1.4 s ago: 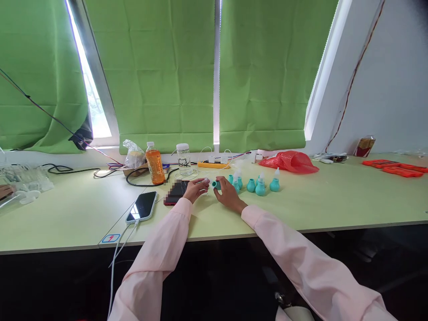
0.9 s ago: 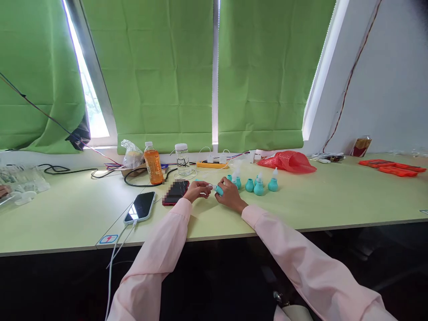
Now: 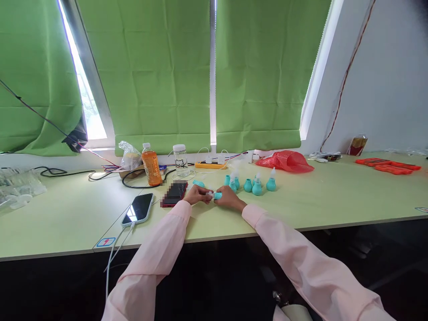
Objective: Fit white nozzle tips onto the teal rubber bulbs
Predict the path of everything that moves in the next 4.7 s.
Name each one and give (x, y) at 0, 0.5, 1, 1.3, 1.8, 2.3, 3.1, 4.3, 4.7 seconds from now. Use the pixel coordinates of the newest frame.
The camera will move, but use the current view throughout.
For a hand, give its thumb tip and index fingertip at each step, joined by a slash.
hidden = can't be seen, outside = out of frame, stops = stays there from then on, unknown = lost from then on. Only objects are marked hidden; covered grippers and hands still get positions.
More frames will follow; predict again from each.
teal rubber bulb: (219, 195) (221, 197) (225, 198) (223, 197) (224, 190) (224, 188) hidden (218, 191) (218, 191)
white nozzle tip: (211, 194) (213, 197) (216, 196) (213, 193) (223, 182) (221, 185) hidden (212, 186) (212, 187)
left hand: (214, 200)/(215, 195) (214, 204)/(216, 197) (217, 202)/(219, 197) (215, 196)/(217, 188) (205, 196)/(208, 192) (212, 198)/(219, 197) (212, 183)/(212, 183) (203, 179)/(205, 178) (203, 179)/(205, 178)
right hand: (214, 202)/(217, 200) (214, 202)/(214, 201) (216, 202)/(215, 201) (213, 199)/(216, 201) (216, 186)/(215, 184) (215, 191)/(215, 188) unknown

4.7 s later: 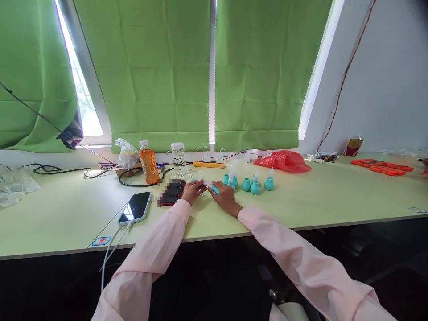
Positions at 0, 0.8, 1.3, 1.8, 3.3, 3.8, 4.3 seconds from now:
teal rubber bulb: (216, 190) (216, 195) (215, 194) (216, 196) (241, 190) stops
white nozzle tip: (210, 185) (208, 186) (208, 185) (209, 184) (243, 180) stops
right hand: (210, 189)/(210, 183) (208, 187)/(207, 193) (209, 184)/(207, 187) (208, 185)/(205, 188) (242, 182)/(245, 172) (228, 185)/(224, 180) (200, 186)/(196, 180)

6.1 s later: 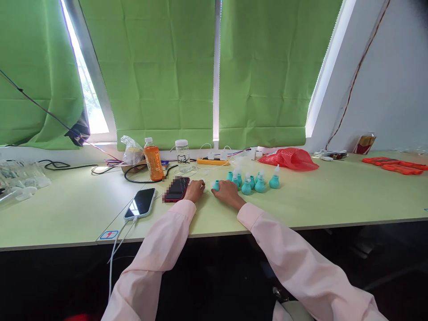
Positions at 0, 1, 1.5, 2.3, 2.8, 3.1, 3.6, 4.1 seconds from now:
white nozzle tip: hidden (206, 181) (214, 182) stops
right hand: (214, 190)/(219, 188) (206, 192)/(208, 180) (209, 183)/(210, 185) (213, 180)/(212, 185) (212, 179)/(213, 185) (212, 179)/(213, 185) stops

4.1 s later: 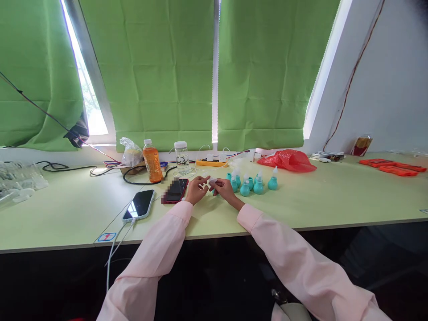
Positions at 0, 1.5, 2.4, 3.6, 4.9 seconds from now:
white nozzle tip: (212, 182) (212, 183) (211, 186) (204, 180) (209, 186)
left hand: (207, 188)/(212, 177) (209, 189)/(212, 179) (213, 190)/(212, 185) (208, 180)/(206, 179) (208, 181)/(209, 185)
right hand: (210, 182)/(209, 185) (210, 183)/(210, 188) (212, 181)/(215, 190) (212, 191)/(210, 182) (215, 189)/(215, 190)

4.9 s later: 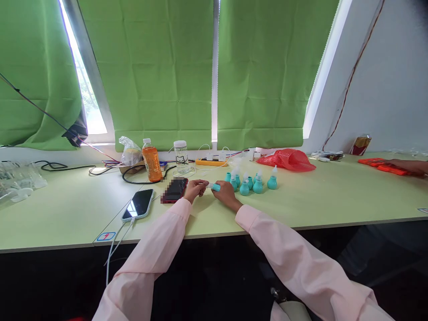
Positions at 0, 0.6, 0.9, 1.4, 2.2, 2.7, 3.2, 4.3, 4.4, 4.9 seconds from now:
left hand: (207, 181)/(209, 184) (213, 186)/(213, 186) (213, 188)/(214, 186) (214, 190)/(215, 188) (204, 177)/(207, 175) (196, 193)/(197, 190) (195, 192)/(194, 188) (204, 180)/(202, 178) stops
right hand: (214, 189)/(214, 190) (213, 190)/(215, 188) (212, 192)/(213, 190) (210, 197)/(214, 199) (209, 191)/(212, 191) (211, 186)/(212, 187) (209, 186)/(211, 190) (206, 192)/(210, 193) stops

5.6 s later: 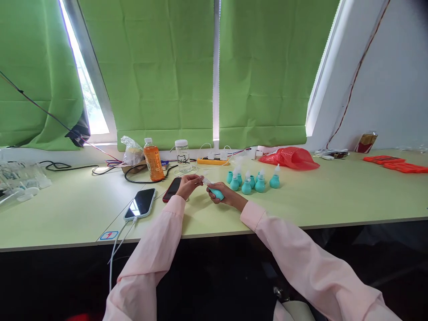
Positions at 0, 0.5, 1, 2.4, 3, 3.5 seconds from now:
teal rubber bulb: (217, 193) (218, 192) (220, 189) hidden hidden (218, 177)
white nozzle tip: (207, 183) (208, 182) (211, 181) hidden (217, 167) (217, 167)
left hand: (205, 177)/(203, 180) (206, 177)/(207, 179) (209, 178)/(211, 182) (200, 190)/(204, 188) (204, 183)/(203, 179) (206, 181)/(205, 177)

